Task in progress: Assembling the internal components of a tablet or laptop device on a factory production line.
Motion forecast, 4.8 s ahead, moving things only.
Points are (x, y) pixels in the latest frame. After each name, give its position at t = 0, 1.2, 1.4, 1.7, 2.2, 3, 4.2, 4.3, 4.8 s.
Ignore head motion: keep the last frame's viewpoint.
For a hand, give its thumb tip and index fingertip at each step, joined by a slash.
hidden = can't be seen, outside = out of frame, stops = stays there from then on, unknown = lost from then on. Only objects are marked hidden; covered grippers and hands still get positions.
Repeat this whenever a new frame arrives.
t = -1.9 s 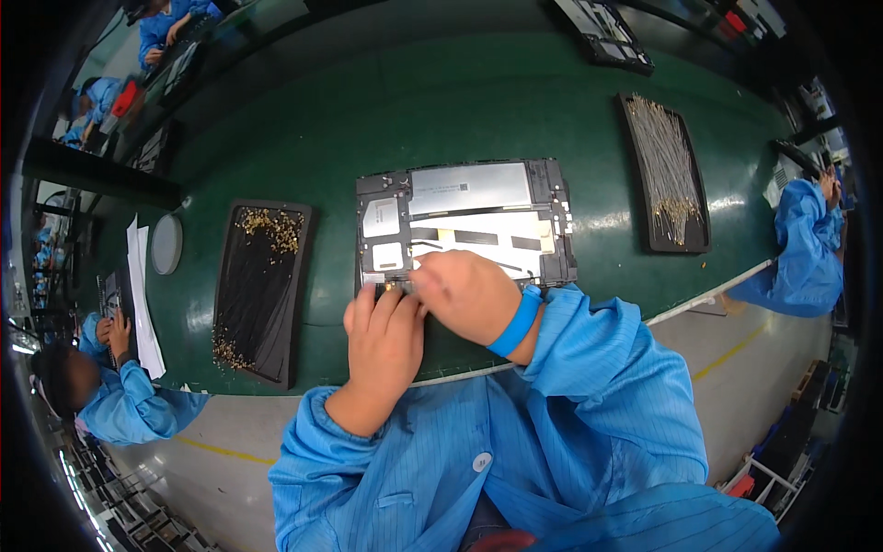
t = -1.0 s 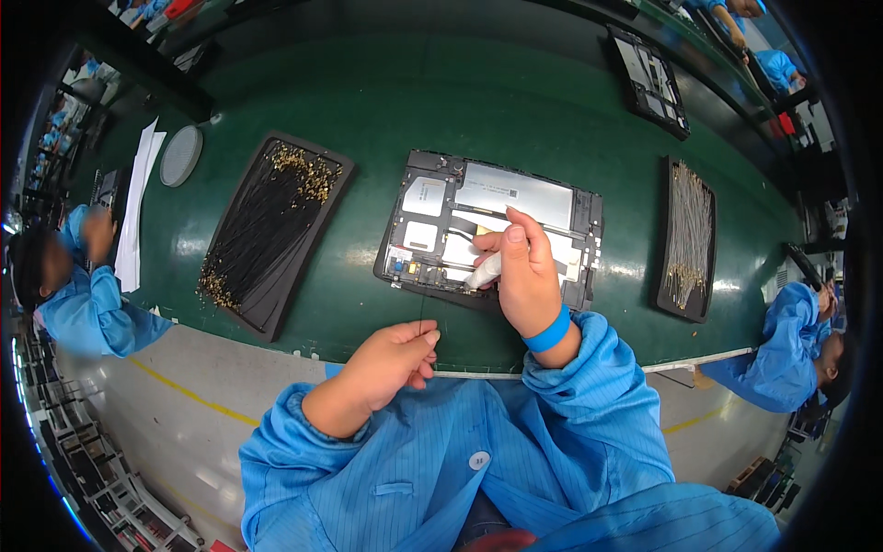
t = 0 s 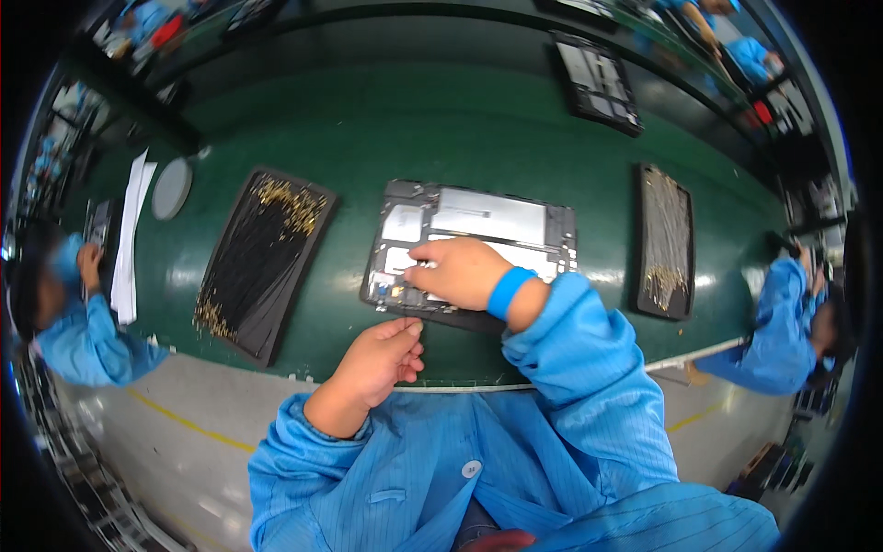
open tablet chassis on foam pad: (472, 253) (472, 253) (472, 253) (472, 253) (472, 253) (472, 253) (471, 245) (463, 245) (475, 214)
small white pressing tool: hidden hidden hidden hidden (551, 419) (540, 314) hidden hidden (572, 343)
thin black antenna cable: (414, 283) (469, 223) (469, 223) (469, 223) (469, 223) (469, 223) (469, 223) (469, 223) hidden
thin grey antenna cable: hidden (697, 276) (632, 318) (486, 384) (505, 387) (413, 319) hidden hidden hidden
left hand: (418, 327)/(427, 331) (434, 354)/(428, 332) (478, 372)/(492, 341) (467, 391)/(476, 378) (489, 392)/(502, 376) (492, 324)/(498, 314) (356, 264)/(342, 250) (357, 266)/(349, 257) (362, 271)/(349, 250)
right hand: (410, 274)/(413, 262) (694, 293)/(690, 296) (539, 363)/(538, 358) (499, 397)/(490, 397) (508, 394)/(505, 403) (557, 302)/(567, 284) (552, 299)/(553, 284) (539, 303)/(540, 290) (567, 275)/(549, 278)

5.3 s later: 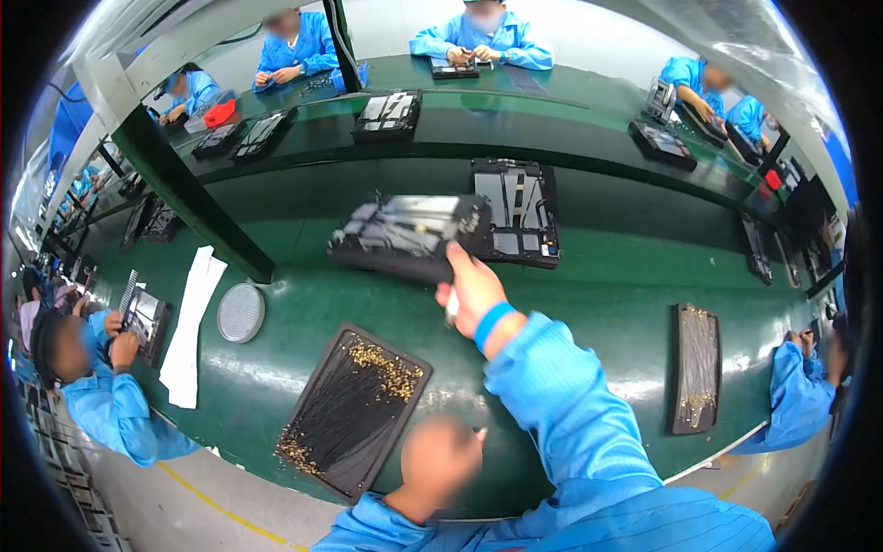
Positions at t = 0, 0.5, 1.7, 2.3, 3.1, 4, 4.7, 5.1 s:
open tablet chassis on foam pad: (410, 235) (300, 223) stops
open tablet chassis on foam pad: (515, 211) (502, 214) (548, 323) (552, 458) (543, 420) (544, 423) (549, 419) (559, 427)
small white pressing tool: (453, 305) (510, 287) (577, 436) hidden hidden (543, 513) (538, 511) (535, 510)
left hand: (476, 435)/(457, 425) (477, 450)/(462, 438) (481, 436)/(462, 421) (497, 439)/(499, 426) (484, 431)/(465, 407) (368, 397)/(360, 394) (367, 400)/(370, 393) (466, 485)/(461, 483)
right hand: (456, 247)/(451, 255) (536, 247)/(515, 257) (591, 383)/(569, 396) (570, 511)/(551, 514) (619, 412)/(621, 400) (522, 501)/(511, 469) (513, 493)/(502, 467) (512, 488)/(504, 453)

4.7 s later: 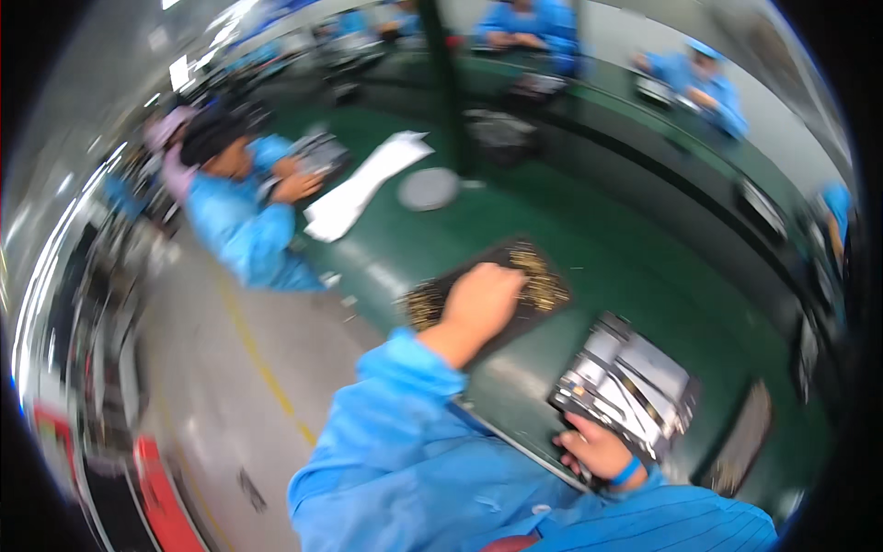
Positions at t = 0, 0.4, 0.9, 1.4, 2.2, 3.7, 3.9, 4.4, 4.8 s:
small white pressing tool: (573, 469) (574, 463) hidden hidden (621, 418) hidden hidden (606, 409) (610, 410)
thin black antenna cable: hidden (578, 403) (551, 423) (576, 459) (543, 390) hidden hidden (552, 421) (562, 415)
left hand: (510, 287)/(513, 285) (548, 394)/(546, 389) (521, 417)/(527, 410) (549, 460)/(562, 449) (572, 412)/(577, 408) (532, 397)/(528, 402) (532, 373)/(529, 379) (534, 441)/(531, 427) (544, 444)/(540, 432)
right hand: (565, 438)/(565, 418) (578, 420)/(580, 397) (570, 448)/(555, 448) (564, 460)/(549, 464) (651, 403)/(649, 388) (620, 386)/(619, 380) (622, 385)/(623, 376) (625, 390)/(626, 379) (632, 390)/(630, 381)

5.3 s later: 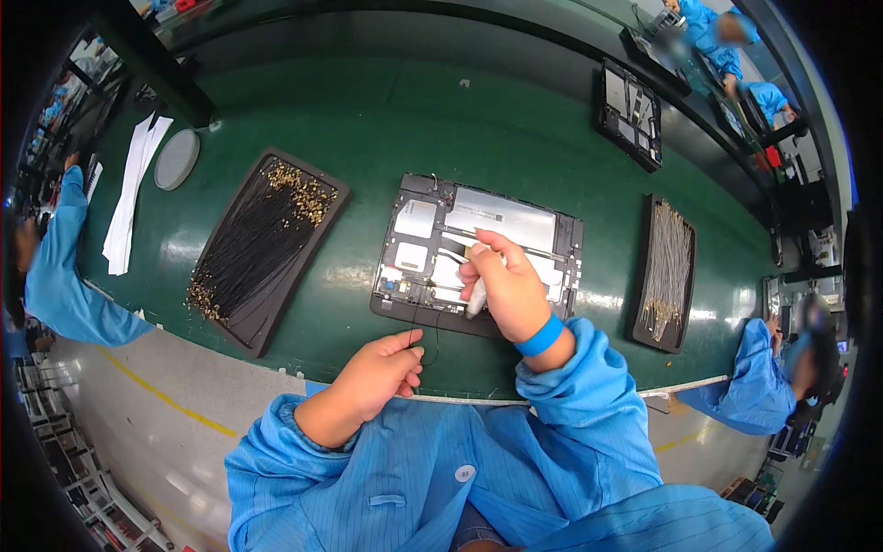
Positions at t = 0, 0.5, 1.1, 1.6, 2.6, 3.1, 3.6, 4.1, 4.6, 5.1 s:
small white pressing tool: (477, 297) hidden hidden hidden (551, 348) (548, 327) stops
thin black antenna cable: (417, 306) (467, 241) (500, 232) stops
thin grey antenna cable: hidden hidden hidden (664, 324) (493, 322) (418, 276) (419, 275) stops
left hand: (420, 350)/(421, 336) (416, 328)/(427, 338) (387, 318)/(416, 333) (396, 318)/(422, 331) (476, 330)/(484, 316) (490, 326)/(496, 314) stops
right hand: (479, 251)/(472, 238) (469, 251)/(465, 250) (663, 331)/(660, 334) (666, 344)/(659, 351) (584, 313)/(575, 292) (565, 320)/(577, 302) stops

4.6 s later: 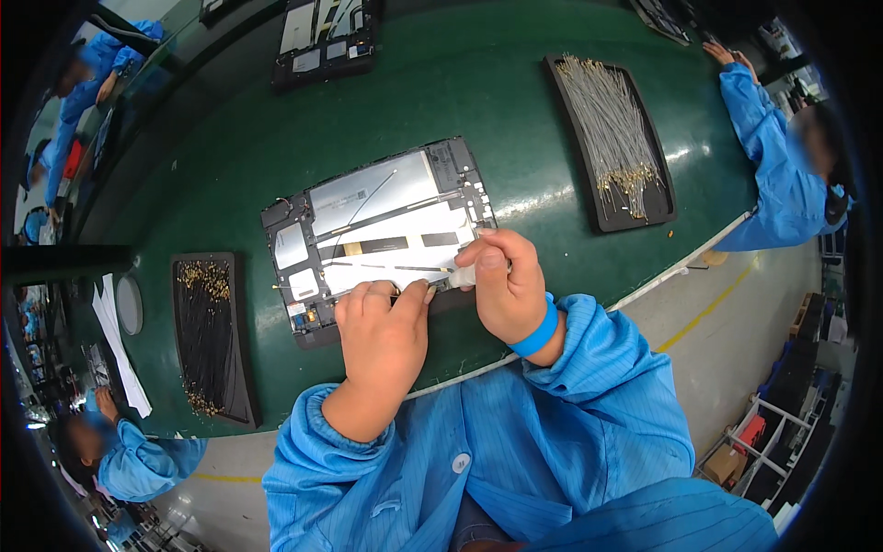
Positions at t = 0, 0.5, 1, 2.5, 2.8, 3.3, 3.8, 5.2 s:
open tablet chassis on foam pad: (379, 237) (379, 237) (379, 237) (347, 227) (356, 92) (281, 37) stops
open tablet chassis on foam pad: (327, 37) (327, 37) (327, 37) (327, 37) (327, 37) (327, 37) (194, 91) (414, 280)
small white pressing tool: (465, 276) (465, 273) (461, 277) (537, 310) (529, 172) (307, 145) (261, 137) (482, 392)

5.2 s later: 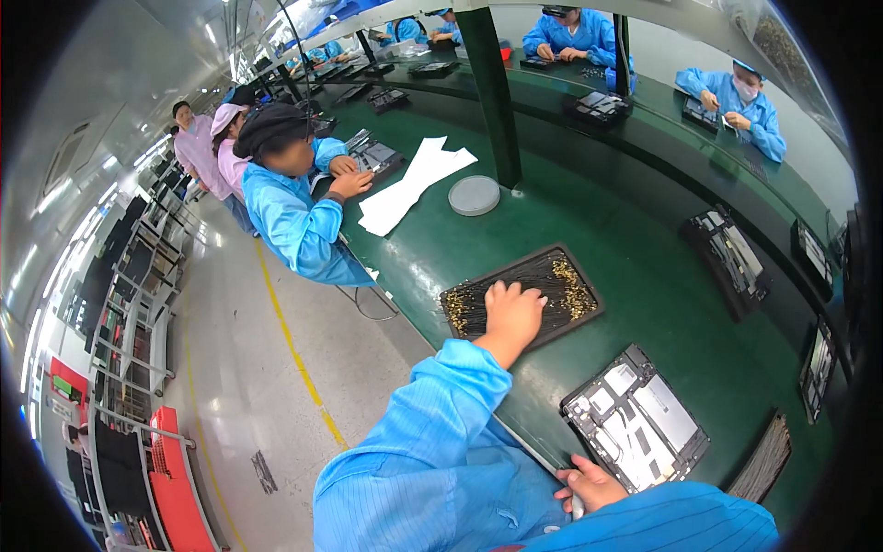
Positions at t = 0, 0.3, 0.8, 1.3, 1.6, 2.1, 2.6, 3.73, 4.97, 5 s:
small white pressing tool: (577, 505) (606, 497) (594, 493) (596, 504) (597, 512) (643, 457) (639, 446) (631, 442) hidden hidden
thin black antenna cable: hidden hidden (595, 371) (580, 455) (533, 419) (544, 404) (544, 404) (582, 442) (648, 393) (648, 393)
left hand: (550, 299)/(541, 292) (554, 295)/(548, 296) (597, 371)/(602, 367) (569, 451)/(584, 444) (583, 465)/(597, 458) (600, 441)/(610, 436) (602, 443)/(609, 437) (563, 457)/(559, 450) (581, 433)/(573, 438) (579, 436)/(571, 439)
right hand: (575, 475)/(575, 459) (608, 463)/(603, 450) (605, 448)/(591, 443) (604, 469)/(591, 466) (603, 470)/(586, 469) (676, 440)/(683, 426) (653, 445)/(662, 434) (665, 420)/(658, 412) (731, 535)/(723, 537) (732, 536)/(723, 539)

